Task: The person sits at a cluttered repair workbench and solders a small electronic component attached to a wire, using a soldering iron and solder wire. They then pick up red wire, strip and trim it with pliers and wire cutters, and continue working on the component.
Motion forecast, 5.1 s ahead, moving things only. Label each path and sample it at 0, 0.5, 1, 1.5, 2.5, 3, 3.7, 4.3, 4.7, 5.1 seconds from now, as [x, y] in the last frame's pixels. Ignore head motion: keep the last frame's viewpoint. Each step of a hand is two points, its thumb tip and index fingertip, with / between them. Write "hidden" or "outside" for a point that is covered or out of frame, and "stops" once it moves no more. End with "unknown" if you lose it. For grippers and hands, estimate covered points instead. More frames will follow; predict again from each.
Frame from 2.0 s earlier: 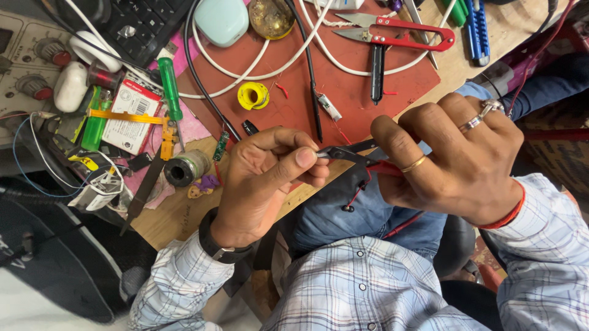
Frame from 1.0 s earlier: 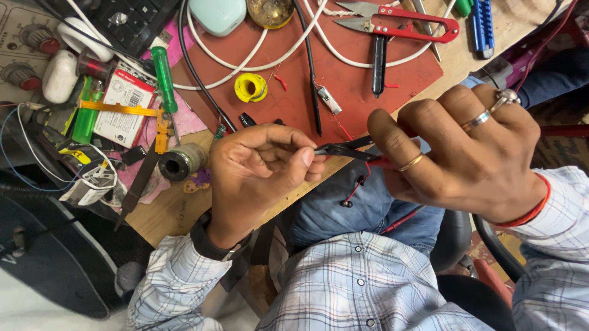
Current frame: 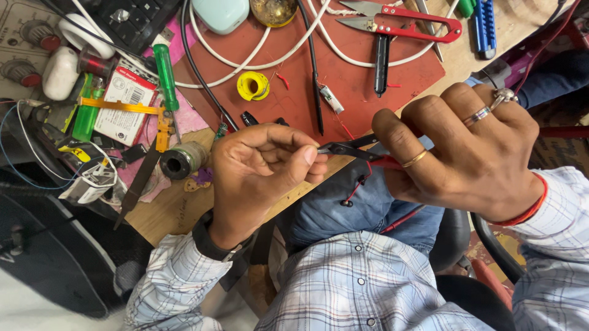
red-handled wire cutters: [368, 154] [368, 154] [366, 157] [373, 165] [339, 157] [325, 154] [386, 164] [384, 183] [381, 178] [379, 174]
thin red wire with small component: [318, 150] [319, 149] [318, 154] [328, 174] hidden hidden [346, 181] [344, 188] [340, 180] [336, 177]
left hand: [308, 152]/[311, 148] [309, 153]/[310, 147] [312, 157]/[312, 150] [318, 173]/[325, 167] unknown
right hand: [395, 146]/[383, 112] [399, 146]/[385, 117] [399, 139]/[384, 119] [391, 153]/[381, 131] unknown

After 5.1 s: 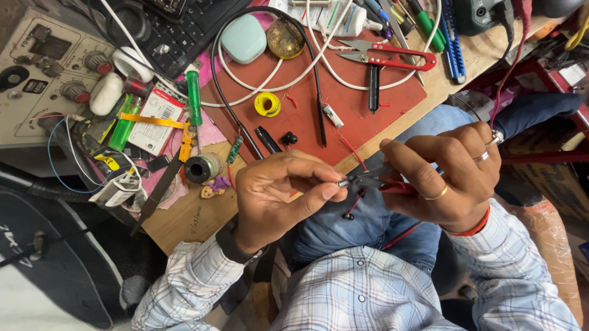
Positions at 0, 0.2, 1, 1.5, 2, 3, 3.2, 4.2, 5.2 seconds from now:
red-handled wire cutters: [379, 181] [378, 179] [383, 172] [382, 171] [380, 167] [371, 162] [377, 178] [377, 169] [373, 168]
thin red wire with small component: [341, 183] [338, 179] [341, 170] [342, 170] [340, 169] [330, 157] [322, 159] [336, 161] [333, 159]
left hand: [330, 187]/[330, 177] [327, 182]/[329, 174] [328, 172]/[334, 163] [330, 174]/[335, 165] [327, 169]/[335, 167] [323, 164]/[325, 156] [320, 160]/[323, 152] [327, 170]/[333, 158] [325, 163]/[329, 157]
right hand: [382, 173]/[387, 143] [383, 169]/[387, 139] [386, 157]/[391, 133] [392, 157]/[391, 135] [385, 156]/[391, 140] [382, 154]/[382, 135] [387, 165]/[384, 145] [394, 157]/[387, 140] [383, 163]/[383, 147]

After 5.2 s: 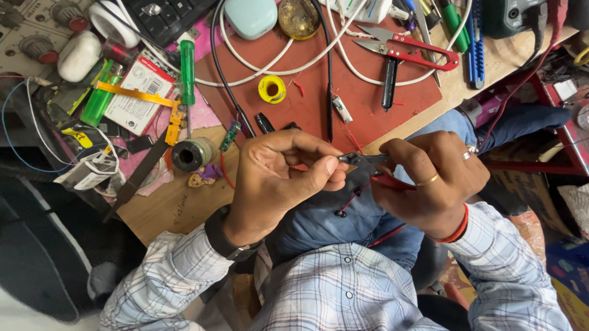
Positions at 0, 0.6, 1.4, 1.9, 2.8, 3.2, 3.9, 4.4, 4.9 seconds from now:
red-handled wire cutters: [377, 170] [386, 162] [365, 153] [361, 152] [368, 159] [359, 145] [363, 140] [362, 148] [375, 139]
thin red wire with small component: [340, 159] [320, 158] [340, 144] [339, 141] [338, 139] stops
left hand: [331, 163]/[335, 156] [332, 152]/[329, 144] [340, 150]/[336, 143] [339, 147]/[339, 142] [337, 151]/[333, 139] [330, 147]/[322, 132] [330, 140]/[324, 127] [332, 142]/[330, 130] [335, 140]/[333, 127]
right hand: [387, 166]/[391, 150] [370, 158]/[381, 138] [355, 151]/[367, 142] [352, 151]/[364, 145] [356, 157]/[362, 141] [352, 143]/[347, 123] [352, 137]/[350, 116] [350, 138]/[365, 112] [355, 138]/[374, 108]

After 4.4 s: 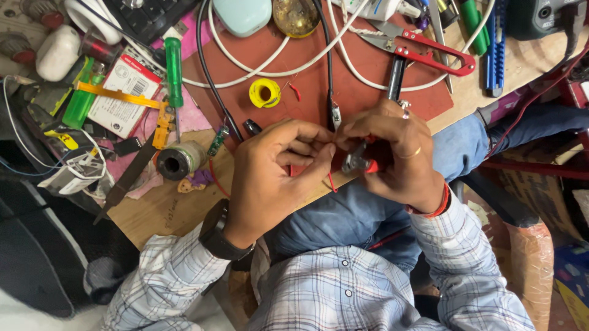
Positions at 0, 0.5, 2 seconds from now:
red-handled wire cutters: [362, 161] [376, 150] [374, 174]
right hand: [350, 147]/[366, 124] [355, 147]/[376, 118] [386, 186]/[382, 137]

